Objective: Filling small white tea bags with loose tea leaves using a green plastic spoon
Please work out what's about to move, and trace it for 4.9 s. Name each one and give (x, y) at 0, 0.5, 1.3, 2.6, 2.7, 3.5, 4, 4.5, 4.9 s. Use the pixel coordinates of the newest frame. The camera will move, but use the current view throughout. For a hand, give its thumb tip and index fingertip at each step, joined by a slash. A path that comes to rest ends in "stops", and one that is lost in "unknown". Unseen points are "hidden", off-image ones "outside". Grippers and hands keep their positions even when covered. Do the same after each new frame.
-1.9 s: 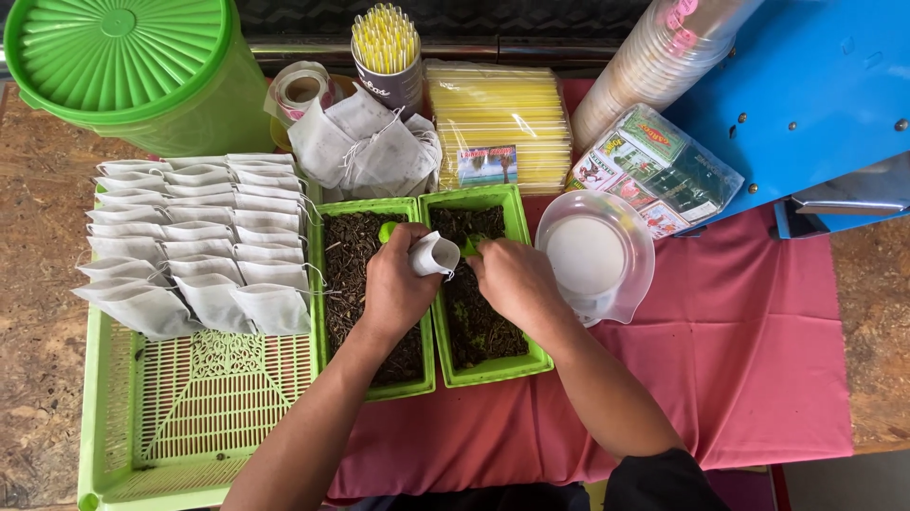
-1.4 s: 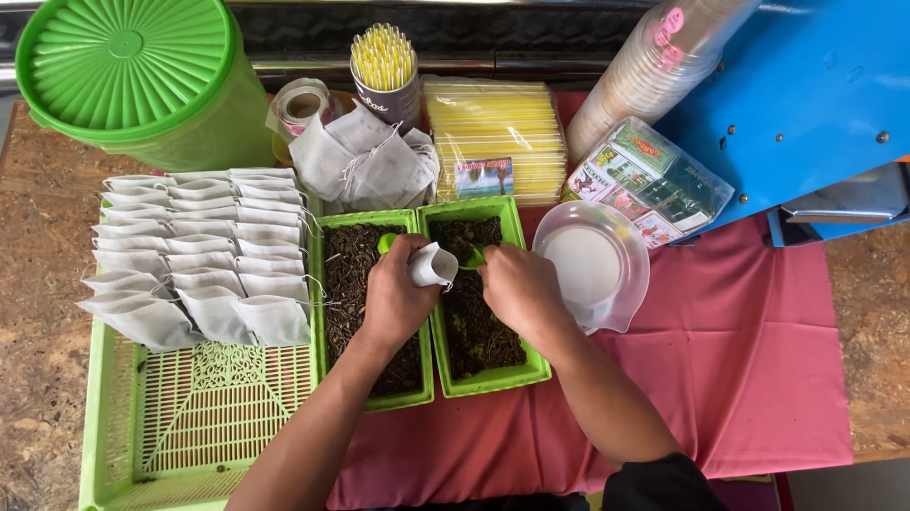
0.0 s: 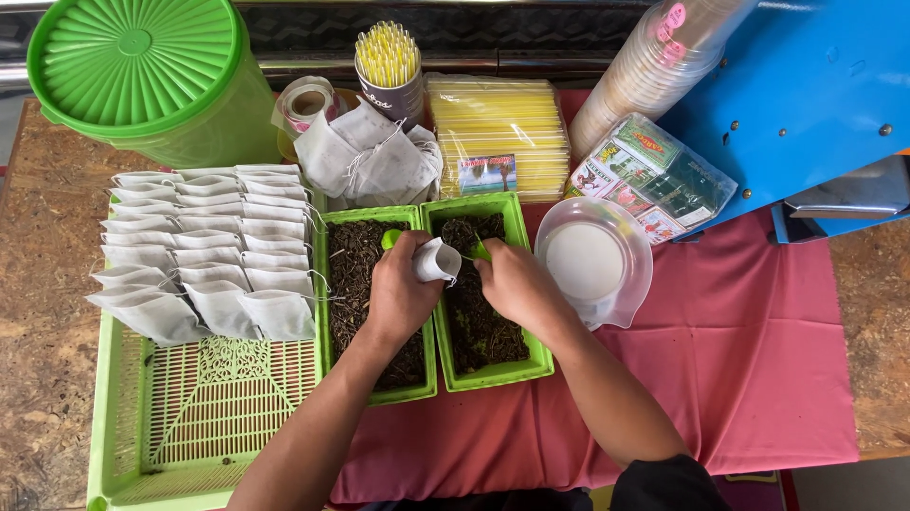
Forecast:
green plastic spoon: (479, 250) (500, 242) (514, 242) (520, 232) (519, 232) (520, 229) (486, 249) (474, 258) (470, 258)
right hand: (482, 260)/(484, 247) (521, 244)/(508, 242) (539, 238)/(525, 233) (539, 203)/(536, 216) (539, 202)/(536, 216) (543, 203)/(535, 215) (503, 225)/(502, 245) (484, 242)/(481, 248) (468, 249)/(461, 246)

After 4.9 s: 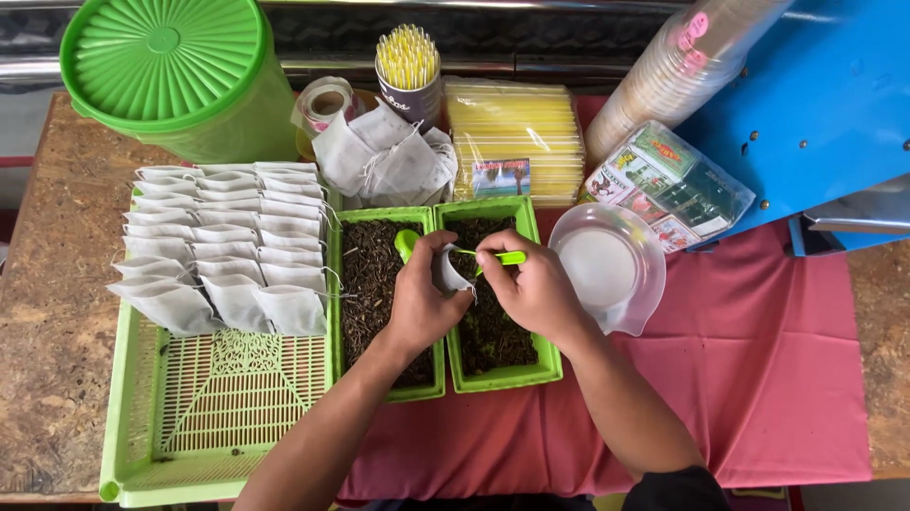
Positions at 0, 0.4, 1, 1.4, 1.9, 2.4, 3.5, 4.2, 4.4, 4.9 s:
small white tea bag: (449, 270) (443, 270) (438, 266) (433, 258) (427, 257) (423, 257) (443, 264) stops
green plastic spoon: (485, 257) (479, 273) (475, 258) (462, 244) (458, 237) (520, 218) (506, 217) (499, 222) stops
left hand: (463, 286)/(451, 231) (463, 276)/(447, 232) (453, 279)/(431, 238) (447, 274)/(423, 243) (446, 262)/(417, 241) (445, 254)/(419, 240) (454, 273)/(441, 250) (452, 273)/(445, 249) (454, 273)/(445, 247) (476, 280)/(449, 239)
right hand: (483, 248)/(476, 245) (467, 262)/(458, 253) (486, 251)/(474, 243) (474, 255)/(457, 248) (493, 250)/(473, 236) (524, 219)/(521, 216) (521, 222)/(519, 211) (530, 206)/(534, 191) (488, 244)/(488, 230) (474, 256)/(461, 253)

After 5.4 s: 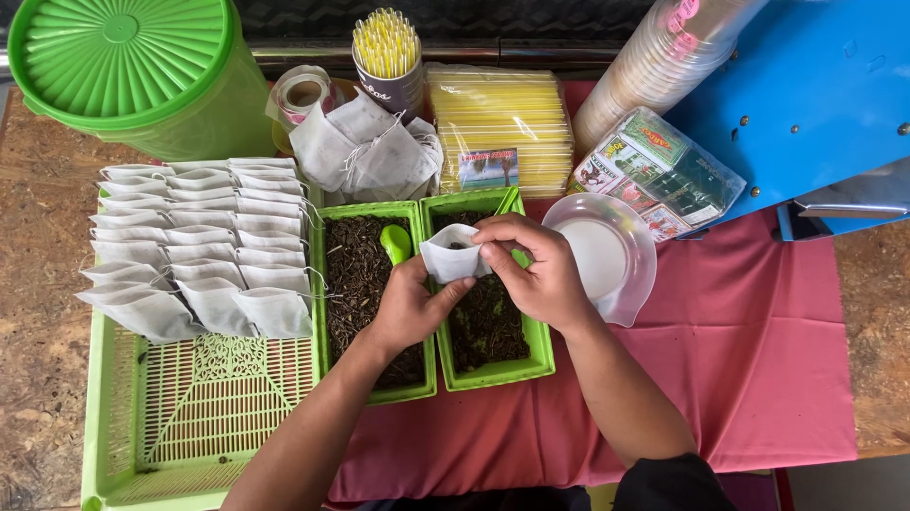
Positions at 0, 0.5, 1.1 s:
left hand: (470, 283)/(463, 263) (466, 268)/(459, 259) (462, 264)/(459, 252)
right hand: (485, 243)/(475, 238) (464, 263)/(458, 242) (463, 255)/(463, 238)

